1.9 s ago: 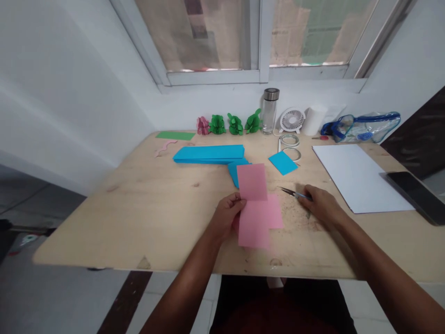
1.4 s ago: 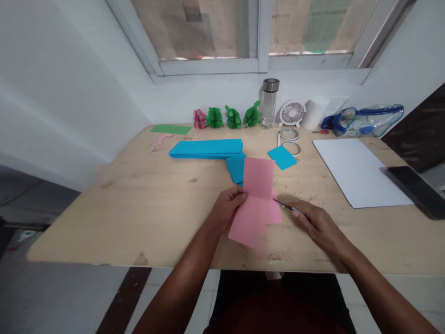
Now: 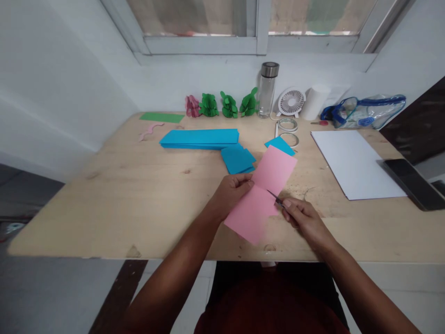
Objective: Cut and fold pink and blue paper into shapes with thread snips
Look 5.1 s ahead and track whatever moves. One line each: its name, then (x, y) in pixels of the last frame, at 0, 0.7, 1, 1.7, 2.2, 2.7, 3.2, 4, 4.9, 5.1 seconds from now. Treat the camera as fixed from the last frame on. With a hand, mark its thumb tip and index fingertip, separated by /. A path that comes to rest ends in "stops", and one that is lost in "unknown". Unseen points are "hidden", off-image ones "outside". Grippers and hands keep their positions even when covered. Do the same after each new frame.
left hand: (256, 185)/(263, 183) (255, 185)/(263, 184) (255, 185)/(264, 184) (255, 184)/(263, 182) (255, 184)/(263, 182) (254, 184)/(262, 183) (256, 185)/(262, 184) (258, 193)/(249, 204) (261, 196)/(255, 205) (261, 195)/(256, 203)
right hand: (282, 200)/(289, 221) (282, 201)/(287, 222) (283, 201)/(289, 221) (282, 201)/(289, 222) (281, 201)/(292, 222) (279, 203)/(279, 217) (278, 204)/(273, 210) (279, 206)/(277, 216) (278, 206)/(272, 211) (278, 205)/(272, 210)

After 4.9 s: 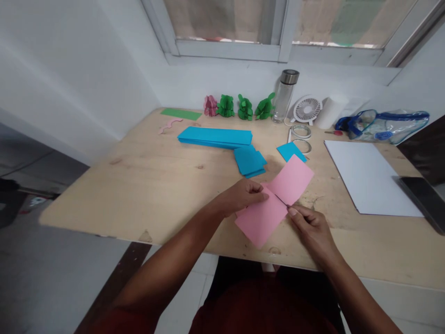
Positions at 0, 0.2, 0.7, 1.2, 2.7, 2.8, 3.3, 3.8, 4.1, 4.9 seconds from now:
thread snips: (287, 206) (287, 206) (287, 205) (287, 206) (285, 205) (285, 206) (289, 208) (268, 231) (268, 228) (298, 230)
pink paper square: (291, 180) (293, 180) (301, 183) (300, 184) (306, 195) (306, 195) (310, 197) (276, 206) (275, 204) (252, 204)
pink paper square: (262, 217) (262, 216) (262, 218) (261, 218) (262, 223) (262, 223) (261, 220) (273, 208) (272, 206) (250, 210)
left hand: (272, 197)/(265, 206) (273, 197)/(266, 205) (276, 197)/(264, 205) (276, 197)/(267, 206) (276, 203)/(268, 211) (276, 204)/(269, 211) (268, 200)/(269, 205) (271, 191)/(272, 183) (268, 187)/(274, 184) (252, 195)/(255, 176)
right hand: (288, 209)/(281, 214) (288, 209)/(281, 213) (289, 207)/(281, 212) (287, 208)/(289, 223) (284, 209)/(280, 212) (284, 208)/(280, 210) (287, 212)/(292, 222) (273, 228)/(265, 237) (272, 224)/(265, 234) (305, 233)/(296, 239)

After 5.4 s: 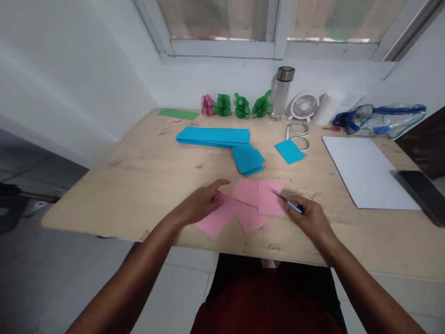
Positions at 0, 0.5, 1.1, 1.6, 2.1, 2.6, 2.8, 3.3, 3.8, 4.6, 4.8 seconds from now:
thread snips: (289, 202) (266, 203) (287, 218) (329, 201) (327, 185) (304, 198) (327, 189) (282, 217) (279, 215) (281, 210) (282, 209)
pink paper square: (217, 215) (242, 223) (272, 230) (306, 208) (308, 191) (301, 194) stops
pink paper square: (213, 219) (234, 229) (258, 233) (293, 212) (299, 193) (295, 196) (298, 192) stops
pink paper rectangle: (259, 196) (259, 196) (259, 196) (263, 200) (249, 191) (248, 192) (245, 192) (245, 189) (248, 190) stops
left hand: (220, 202)/(230, 185) (245, 210)/(248, 197) (255, 187)/(255, 186) (260, 186)/(260, 184) (223, 186)/(225, 179) (253, 206)/(252, 203) (254, 203)/(250, 205) (252, 201)/(248, 208) (258, 202)/(254, 207) (257, 202)/(257, 205) (261, 203)/(262, 201)
right hand: (284, 205)/(282, 207) (258, 205)/(258, 212) (278, 223)/(288, 233) (317, 205)/(322, 213) (321, 187)/(322, 193) (300, 201)/(304, 190) (318, 193)/(329, 179) (281, 222)/(280, 217) (278, 220)/(280, 212) (280, 213)/(283, 203) (280, 212)/(284, 202)

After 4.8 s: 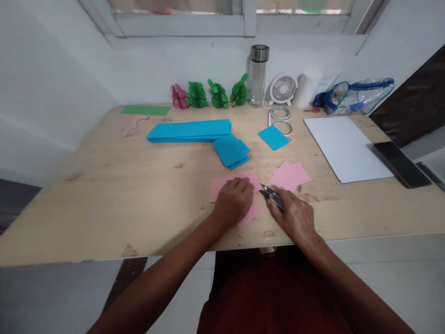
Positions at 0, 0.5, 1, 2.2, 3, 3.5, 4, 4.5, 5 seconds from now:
thread snips: (272, 196) (269, 193) (271, 190) (276, 190) (267, 185) (265, 182) (261, 179) (271, 185) (272, 188)
left hand: (250, 194)/(251, 192) (257, 207)/(255, 184) (257, 209)/(255, 184) (250, 189)/(248, 194) (248, 187)/(252, 184) (246, 189)/(253, 184) (245, 188)/(251, 187) (252, 191)/(253, 189) (247, 185)/(250, 187)
right hand: (271, 200)/(273, 189) (268, 197)/(270, 187) (268, 193)/(271, 184) (275, 194)/(277, 186) (266, 189)/(270, 183) (264, 186)/(267, 180) (263, 182)/(266, 178) (270, 188)/(273, 183) (271, 191)/(274, 184)

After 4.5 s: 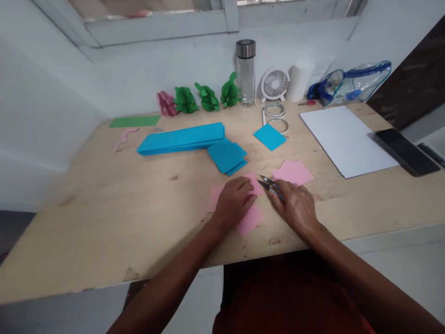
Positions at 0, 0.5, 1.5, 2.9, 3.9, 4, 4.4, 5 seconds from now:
thread snips: (272, 187) (274, 191) (266, 170) (284, 210) (283, 209) (283, 209) (282, 208) (281, 204)
pink paper piece: (248, 218) (248, 218) (248, 218) (250, 214) (257, 193) stops
left hand: (253, 196)/(253, 194) (247, 191)/(250, 192) (247, 192)/(251, 192) (242, 229)/(244, 228) (262, 202)/(259, 209) (262, 203)/(259, 210) (259, 207)/(257, 187) (260, 211)/(255, 189)
right hand: (271, 191)/(274, 185) (273, 195)/(275, 187) (267, 177)/(271, 174) (286, 216)/(284, 206) (285, 214)/(284, 203) (284, 214)/(283, 202) (282, 213)/(283, 204) (279, 209)/(281, 198)

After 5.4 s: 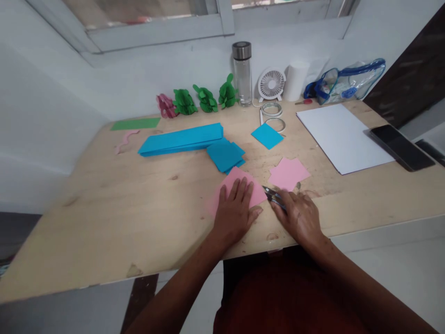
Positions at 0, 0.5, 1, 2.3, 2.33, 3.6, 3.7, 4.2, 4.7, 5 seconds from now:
thread snips: (274, 197) (270, 189) (265, 185) (321, 180) (321, 180) (277, 208) (277, 209) (273, 214) stops
left hand: (258, 208)/(253, 186) (258, 209)/(253, 186) (258, 209)/(253, 186) (217, 199)/(218, 198) (217, 198)/(218, 198) (250, 210)/(251, 211) (250, 210)/(250, 211) (250, 212)/(252, 213) (250, 214)/(253, 213) (254, 217)/(248, 194)
right hand: (273, 202)/(275, 190) (271, 195)/(273, 186) (267, 190)/(270, 183) (320, 185)/(324, 180) (320, 185)/(324, 179) (279, 214)/(276, 205) (280, 216)/(276, 207) (275, 221)/(273, 211) stops

